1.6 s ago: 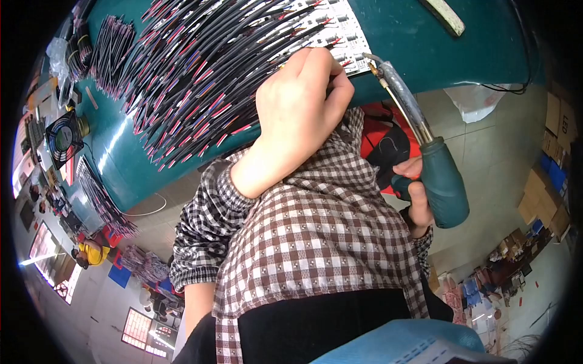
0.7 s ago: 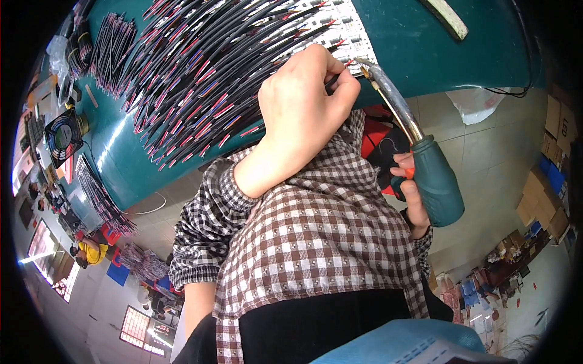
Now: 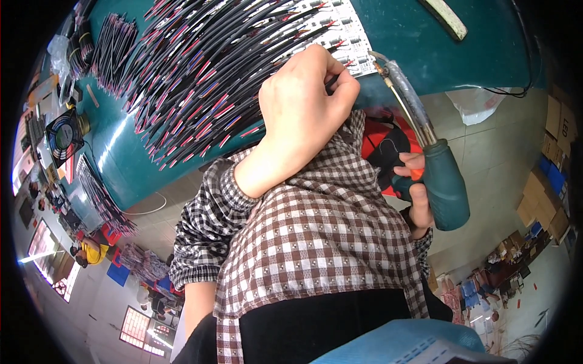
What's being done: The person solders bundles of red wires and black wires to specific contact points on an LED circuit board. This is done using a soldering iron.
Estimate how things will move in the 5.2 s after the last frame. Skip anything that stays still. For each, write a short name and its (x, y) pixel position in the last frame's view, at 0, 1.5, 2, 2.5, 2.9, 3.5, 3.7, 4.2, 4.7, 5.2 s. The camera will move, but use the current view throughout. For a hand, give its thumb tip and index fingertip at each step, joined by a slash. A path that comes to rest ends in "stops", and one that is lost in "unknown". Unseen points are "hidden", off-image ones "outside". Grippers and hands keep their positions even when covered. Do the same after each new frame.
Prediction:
green soldering gun: (435, 155) (556, 151) (555, 172) (549, 163) (548, 137) (545, 111) (535, 211) (463, 277) (346, 168) (202, 39)
LED circuit board covered with wires: (259, 55) (328, 64) (337, 78) (302, 110) (305, 76) (289, 30) outside (30, 232) (44, 147) (60, 124)
left hand: (345, 75)/(332, 75) (421, 18)/outside (490, 164)/(521, 86) (435, 233)/(473, 191) (389, 63)/outside unknown
right hand: (405, 189)/(419, 150) (558, 176)/(548, 126) (553, 196)/(550, 150) (547, 188)/(542, 144) (550, 158)/(539, 115) (552, 131)/(534, 89) (531, 238)/(527, 196) (450, 303)/(467, 252) (333, 242)/(316, 116) (201, 106)/(206, 33)

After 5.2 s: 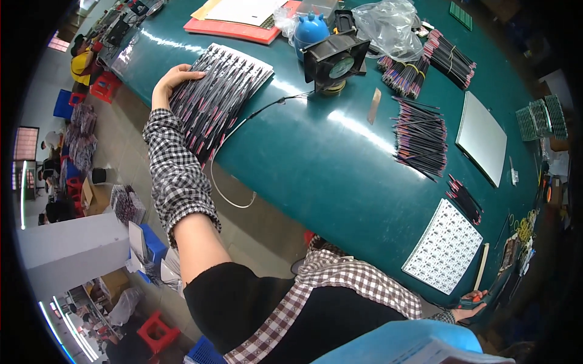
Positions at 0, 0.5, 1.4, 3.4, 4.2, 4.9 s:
green soldering gun: (488, 295) (500, 275) (516, 280) (536, 292) (523, 288) (517, 300)
LED circuit board covered with wires: (220, 89) (244, 89) stops
handful of black wires: hidden hidden hidden (487, 163) (526, 246) (522, 255)
long cream-colored bar: (482, 267) (482, 267) (482, 267) (482, 267) (495, 263) (477, 264)
left hand: (202, 74)/(199, 73) (355, 105)/(349, 95) (544, 273)/(544, 274) (491, 165)/(491, 158) (523, 253)/(526, 250) (519, 261)/(523, 260)
right hand: (483, 303)/(486, 289) (501, 282)/(500, 270) (515, 285)/(516, 274) (540, 287)/(540, 279) (523, 293)/(523, 284) (517, 304)/(518, 296)

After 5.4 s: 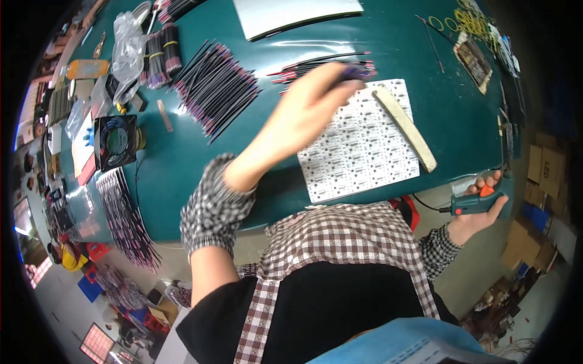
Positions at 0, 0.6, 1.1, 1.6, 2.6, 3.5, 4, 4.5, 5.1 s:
green soldering gun: (497, 191) (288, 132) (289, 135) (291, 125) (291, 125) (293, 126) (290, 126) (289, 127) (293, 130)
handful of black wires: (341, 78) (215, 114) (220, 109) (224, 101) (227, 100) stops
single black wire: hidden hidden (222, 118) (227, 110) (229, 110) stops
left hand: (353, 95)/(355, 86) (226, 119)/(224, 119) (230, 116)/(227, 116) (234, 108)/(230, 108) stops
right hand: (502, 195)/(491, 167) (277, 153)/(286, 132) (276, 155)/(283, 140) (280, 149)/(281, 138) (277, 148)/(285, 130) (282, 151)/(284, 141) (279, 145)/(283, 139) (281, 152)/(280, 142) (281, 152)/(287, 144)

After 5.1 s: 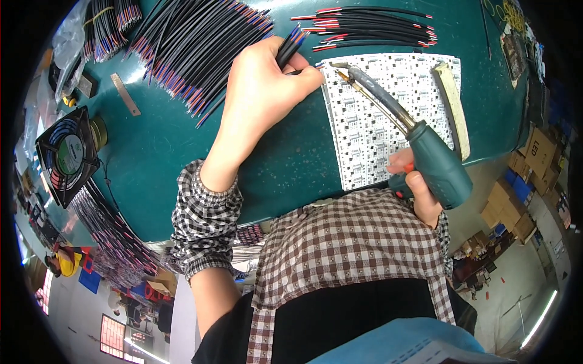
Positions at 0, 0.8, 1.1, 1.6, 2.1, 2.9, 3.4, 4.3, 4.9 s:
green soldering gun: (422, 138) (417, 131) (414, 129) (435, 133) (428, 132) (409, 130) (403, 128) (402, 126) (407, 127)
handful of black wires: (286, 52) (312, 47) (310, 48) (295, 47) (303, 77) (305, 68) (303, 68) (303, 64) (307, 64)
single black wire: (291, 73) hidden hidden hidden (281, 57) stops
left hand: (309, 75)/(294, 71) (319, 66)/(304, 62) (314, 62)/(297, 62) (312, 55)/(300, 56) (321, 80)/(316, 79) stops
right hand: (404, 178)/(397, 154) (394, 167)/(401, 146) (394, 165)/(399, 137) (421, 165)/(409, 141) (418, 160)/(412, 130) (402, 158)/(395, 141) (394, 156)/(388, 141) (383, 159)/(388, 141) (386, 157)/(394, 136)

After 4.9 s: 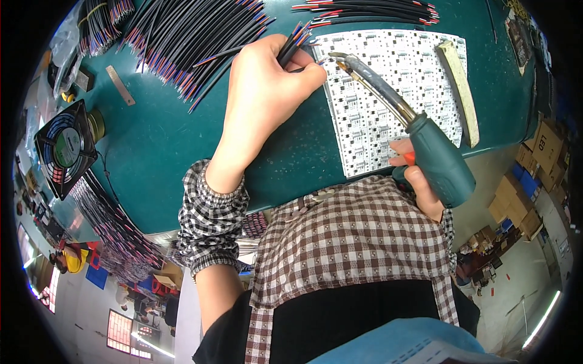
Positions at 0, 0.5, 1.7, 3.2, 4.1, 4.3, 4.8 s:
green soldering gun: (423, 131) (426, 133) (427, 129) (422, 135) (451, 130) (443, 130) (432, 135)
handful of black wires: (289, 48) (290, 46) (294, 44) (298, 40) (310, 67) (296, 57) (304, 55)
single black wire: (295, 70) (296, 68) (300, 65) (299, 59) (280, 46) stops
left hand: (313, 70)/(298, 67) (311, 70)/(300, 67) (317, 66)/(305, 65) (306, 64)/(297, 60) (327, 73)/(318, 69) (330, 65)/(316, 64) (331, 71)/(316, 70)
right hand: (394, 169)/(405, 142) (414, 168)/(406, 148) (412, 163)/(405, 141) (406, 167)/(401, 148) (441, 163)/(429, 130) (431, 163)/(420, 130) (406, 170)/(418, 133)

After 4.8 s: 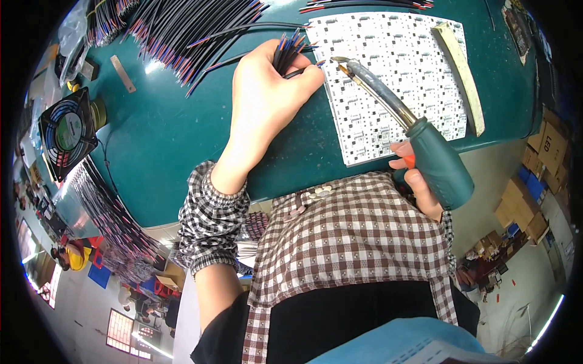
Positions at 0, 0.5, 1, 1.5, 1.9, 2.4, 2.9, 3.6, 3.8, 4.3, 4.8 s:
green soldering gun: (423, 135) (414, 126) (418, 129) (416, 130) (411, 127) (409, 127) (413, 129) (431, 125) (430, 131) (426, 130) (423, 130)
handful of black wires: (284, 57) (288, 55) (287, 54) (284, 47) (286, 45) (289, 43) (286, 45) (258, 50) (274, 89) (276, 91) (274, 76)
single black wire: (292, 75) (296, 72) (294, 72) (290, 65) (289, 63) (292, 62) (290, 62) (275, 67) stops
single black wire: hidden hidden hidden hidden hidden hidden hidden (286, 88) (293, 103) (296, 93) (298, 71)
left hand: (312, 72)/(297, 71) (314, 71)/(299, 69) (314, 70)/(297, 68) (310, 68)/(297, 65) (305, 66)/(295, 63) (308, 64)/(298, 62) (305, 65)/(295, 61) (269, 53)/(269, 48) (282, 83)/(271, 70) (293, 102)/(278, 92) (301, 76)/(290, 76)
right hand: (395, 172)/(409, 133) (395, 162)/(398, 134) (387, 165)/(402, 128) (391, 166)/(403, 129) (387, 164)/(398, 129) (386, 163)/(399, 128) (387, 166)/(403, 128) (421, 164)/(408, 132) (417, 168)/(407, 134) (414, 164)/(406, 131) (409, 167)/(401, 131)

